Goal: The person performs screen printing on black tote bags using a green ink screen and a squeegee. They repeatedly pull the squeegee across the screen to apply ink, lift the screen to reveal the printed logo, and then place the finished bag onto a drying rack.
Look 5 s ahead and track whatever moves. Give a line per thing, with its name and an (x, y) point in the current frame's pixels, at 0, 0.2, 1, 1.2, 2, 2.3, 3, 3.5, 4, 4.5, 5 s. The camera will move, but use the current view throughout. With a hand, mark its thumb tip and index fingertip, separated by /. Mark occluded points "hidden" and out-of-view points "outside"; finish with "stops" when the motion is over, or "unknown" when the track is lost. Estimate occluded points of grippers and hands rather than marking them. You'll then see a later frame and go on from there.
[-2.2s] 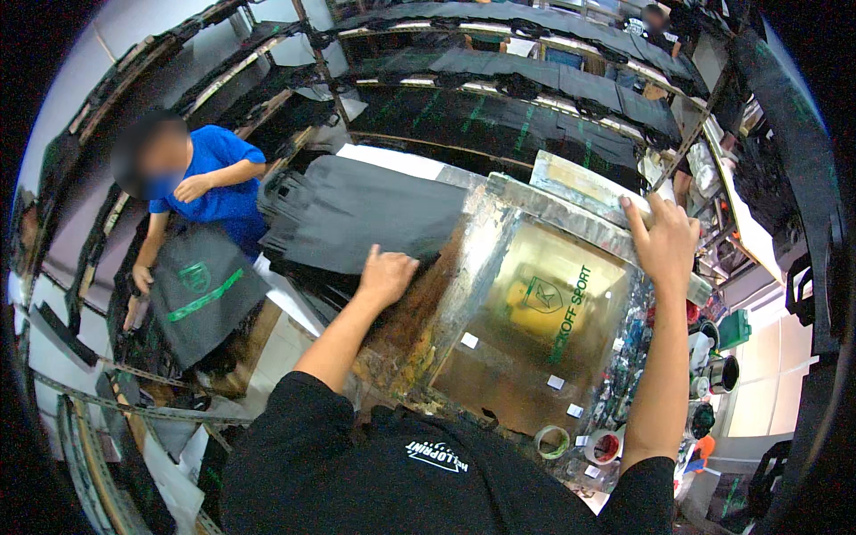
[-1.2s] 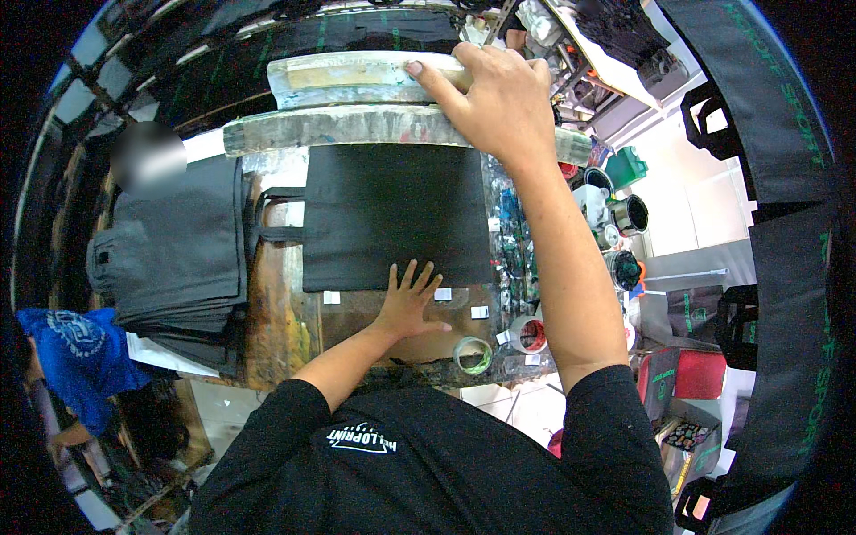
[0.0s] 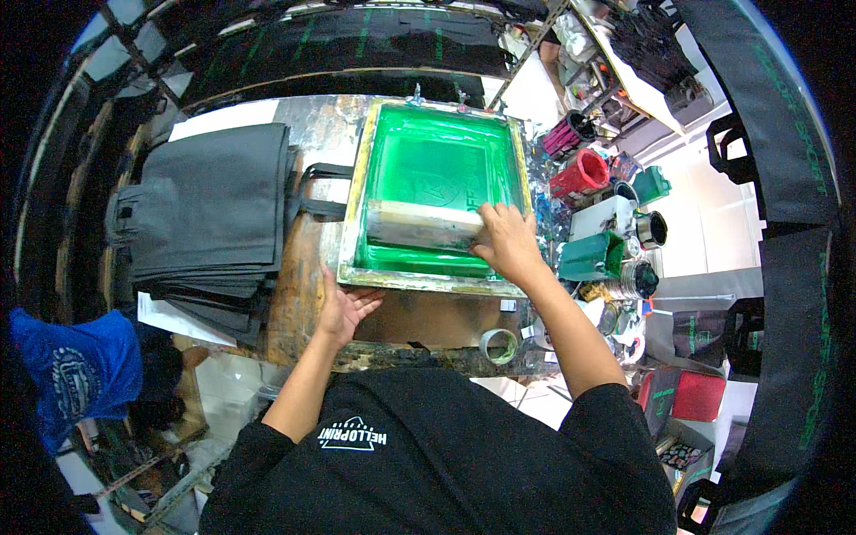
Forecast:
wooden squeegee: (439, 225) (433, 250) (440, 130) (437, 124) (435, 146) (432, 192) (423, 261) (435, 281) (465, 173) (473, 82) (472, 72)
screen printing frame with green ink: (439, 191) (435, 196) (438, 210) (434, 210) (438, 199) (438, 199) (438, 199) (439, 204) (458, 166) (461, 125) (463, 113)
black tote bag: (334, 194) (334, 194) (334, 194) (334, 194) (334, 194) (334, 194) (334, 194) (334, 194) (334, 194) (436, 209) (432, 200)
left hand: (320, 266)/(359, 268) (325, 268)/(355, 275) (329, 276)/(355, 295) (343, 276)/(362, 328) (420, 149)/(398, 138) (416, 197)/(394, 186) (410, 277)/(388, 243) (358, 305)/(341, 271) (347, 199)/(315, 170) (368, 260)/(330, 240) (358, 211)/(344, 199)
right hand: (479, 249)/(481, 215) (472, 272)/(472, 242) (463, 146)/(468, 120) (463, 138)/(466, 110) (467, 164)/(465, 143) (468, 202)/(462, 188) (460, 273)/(458, 255) (462, 301)/(458, 279) (483, 189)/(514, 173) (498, 80)/(534, 87) (501, 74)/(535, 82)

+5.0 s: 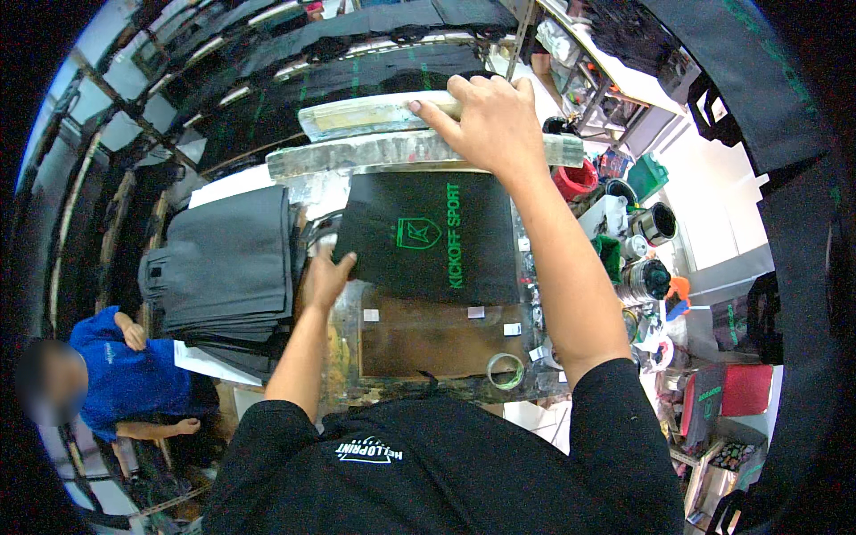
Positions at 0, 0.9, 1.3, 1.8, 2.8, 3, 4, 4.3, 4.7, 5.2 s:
wooden squeegee: (399, 115) (399, 116) (394, 120) (400, 119) (398, 118) (399, 119) (421, 255) (429, 273) (422, 258) (424, 170)
screen printing frame with green ink: (421, 151) (400, 153) (394, 156) (399, 155) (421, 157) (421, 156) (422, 221) (428, 233) (431, 234) (437, 243)
black tote bag: (428, 237) (210, 305) (183, 402) (183, 402) hidden hidden hidden hidden hidden hidden
black tote bag: (225, 254) (225, 254) (225, 254) (217, 261) (415, 239) (426, 239) (326, 243) stops
left hand: (356, 257)/(343, 248) (238, 320)/(231, 320) (286, 295)/(264, 291) (272, 278)/(269, 280) (470, 341)/(463, 289) (479, 343)/(473, 290) (295, 295)/(347, 288) (329, 311)/(367, 316) (335, 316)/(368, 323) (340, 320)/(374, 335)
right hand: (422, 109)/(466, 105) (430, 116)/(473, 111) (429, 120)/(470, 113) (435, 117)/(473, 107) (420, 118)/(468, 112) (419, 118)/(467, 113) (459, 265)/(465, 234) (472, 290)/(468, 260) (461, 271)/(453, 245) (454, 183)/(451, 159)

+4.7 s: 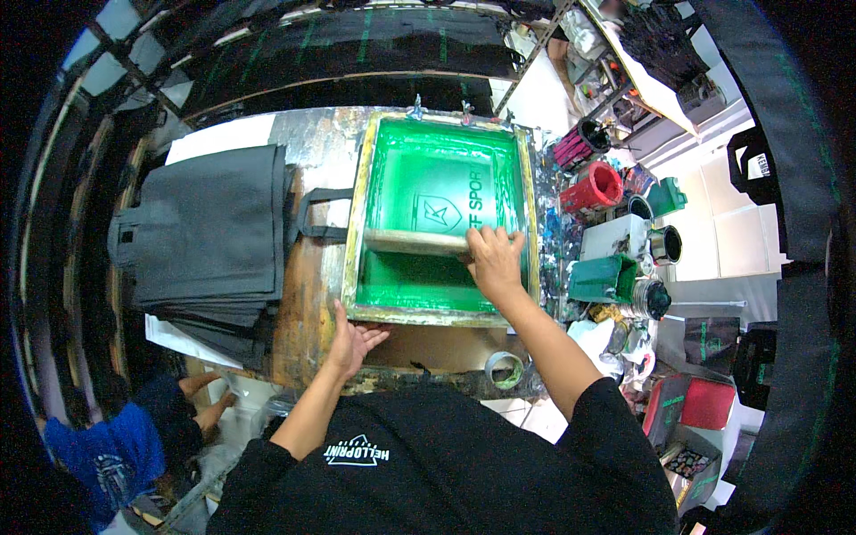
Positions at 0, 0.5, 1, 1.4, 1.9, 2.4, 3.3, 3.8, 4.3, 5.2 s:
wooden squeegee: (433, 243) (441, 145) (439, 146) (439, 151) (433, 229) (427, 290) (433, 301) (459, 137) (465, 85) (466, 96)
screen printing frame with green ink: (441, 217) (443, 224) (443, 219) (443, 219) (443, 219) (443, 219) (442, 221) (458, 172) (466, 135) (463, 136)
black tote bag: (328, 215) (328, 215) (328, 215) (328, 215) (328, 215) (328, 215) (328, 215) (328, 215) (440, 221) (440, 215)
left hand: (333, 300)/(364, 305) (336, 302)/(366, 316) (404, 198)/(381, 186) (427, 156)/(400, 147) (420, 236)/(393, 227) (415, 300)/(387, 290) (365, 328)/(340, 291) (345, 198)/(290, 161) (369, 288)/(337, 270) (368, 281)/(341, 262)
right hand: (472, 262)/(470, 236) (471, 164)/(474, 139) (470, 163)/(470, 137) (473, 169)/(470, 146) (474, 238)/(469, 223) (468, 295)/(464, 286) (463, 317)/(463, 292) (480, 152)/(519, 135) (490, 84)/(534, 89) (487, 96)/(530, 97)

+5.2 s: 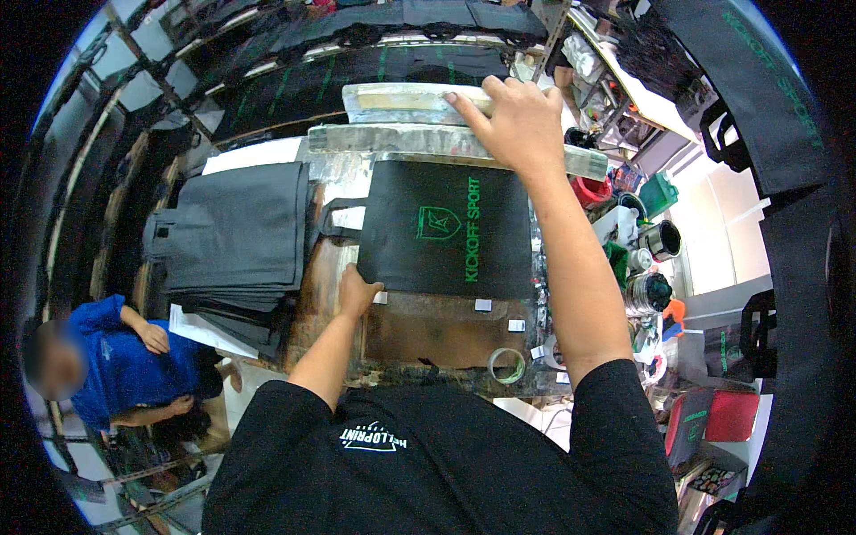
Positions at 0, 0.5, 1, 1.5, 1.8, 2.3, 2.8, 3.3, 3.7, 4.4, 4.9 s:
wooden squeegee: (439, 104) (438, 98) (435, 97) (420, 95) (436, 93) (431, 95) (434, 99) (439, 103) (438, 102) (437, 192) (438, 280)
screen printing frame with green ink: (452, 144) (452, 141) (453, 142) (424, 141) (444, 139) (444, 138) (451, 143) (452, 146) (454, 149) (448, 190) (447, 226)
black tote bag: (447, 227) (445, 230) (408, 228) (223, 294) (230, 272) (230, 272) (230, 272) hidden hidden hidden hidden
black tote bag: (237, 229) (237, 229) (237, 229) (237, 229) (237, 229) (242, 227) (272, 231) (424, 231) (445, 237) (345, 219) (345, 219)
left hand: (380, 286)/(357, 269) (382, 290)/(356, 271) (315, 232)/(307, 223) (140, 331)/(131, 339) (283, 255)/(277, 250) (301, 237)/(285, 236) (340, 229)/(338, 232) (444, 295)/(449, 273) (465, 306)/(468, 283) (276, 228)/(340, 208) (339, 291)/(370, 299)
right hand: (451, 101)/(492, 101) (453, 98)/(495, 97) (455, 94)/(495, 94) (463, 93)/(493, 88) (473, 95)/(503, 88) (460, 99)/(497, 101) (458, 96)/(498, 99) (452, 94)/(493, 95) (450, 97)/(494, 98) (455, 202)/(487, 184) (474, 296)/(472, 267)

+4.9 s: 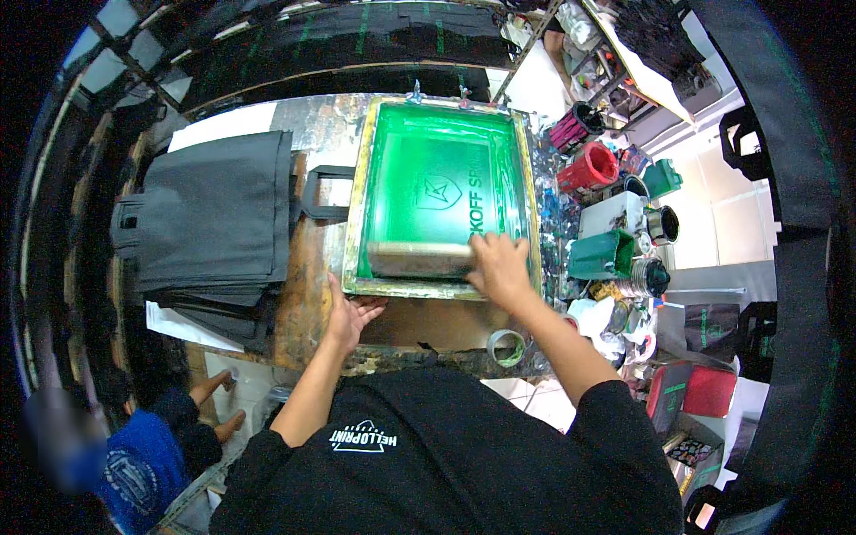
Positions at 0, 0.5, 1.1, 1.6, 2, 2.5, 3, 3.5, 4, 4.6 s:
wooden squeegee: (436, 259) (432, 165) (439, 121) (436, 123) (434, 178) (431, 270) (426, 270) (436, 287) (458, 129) (462, 86)
screen printing frame with green ink: (441, 197) (443, 203) (441, 200) (441, 200) (441, 200) (441, 200) (441, 200) (440, 203) (457, 170) (459, 135)
black tote bag: (330, 194) (330, 194) (330, 194) (330, 194) (330, 194) (330, 194) (330, 194) (330, 194) (330, 194) (436, 208)
left hand: (327, 275)/(359, 277) (328, 283)/(360, 290) (371, 231)/(353, 238) (427, 126)/(403, 115) (423, 184)/(397, 175) (420, 280)/(393, 269) (411, 290)/(389, 257) (369, 306)/(343, 272) (346, 171)/(311, 148) (370, 263)/(338, 248)
right hand: (474, 276)/(474, 246) (466, 183)/(465, 158) (465, 138)/(465, 112) (466, 140)/(464, 118) (468, 192)/(464, 170) (469, 273)/(466, 268) (462, 279)/(456, 260) (465, 301)/(461, 278) (484, 133)/(514, 111) (481, 90)/(524, 83)

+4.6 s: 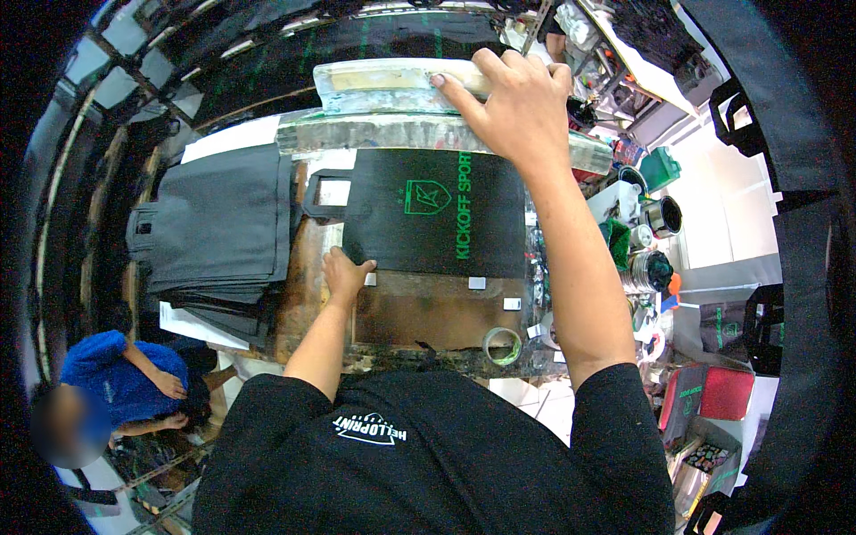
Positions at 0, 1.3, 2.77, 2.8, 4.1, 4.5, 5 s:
wooden squeegee: (421, 86) (424, 79) (417, 79) (421, 79) (423, 76) (421, 136) (431, 242)
screen printing frame with green ink: (439, 135) (428, 119) (436, 130) (439, 130) (443, 125) (439, 172) (434, 198)
black tote bag: (435, 211) (231, 266) hidden hidden hidden hidden hidden
black tote bag: (221, 218) (221, 218) (235, 210) (250, 206) (435, 206) (329, 198) (329, 198)
left hand: (370, 266)/(340, 252) (218, 268)/(215, 272) (318, 205)/(313, 206) (333, 204)/(327, 204) (469, 322)/(458, 268) (325, 224)/(343, 193) (322, 273)/(360, 277)
right hand: (437, 86)/(484, 76) (456, 84)/(495, 68) (447, 81)/(484, 72) (448, 80)/(485, 71) (442, 73)/(487, 67) (442, 143)/(478, 120) (468, 263)/(465, 227)

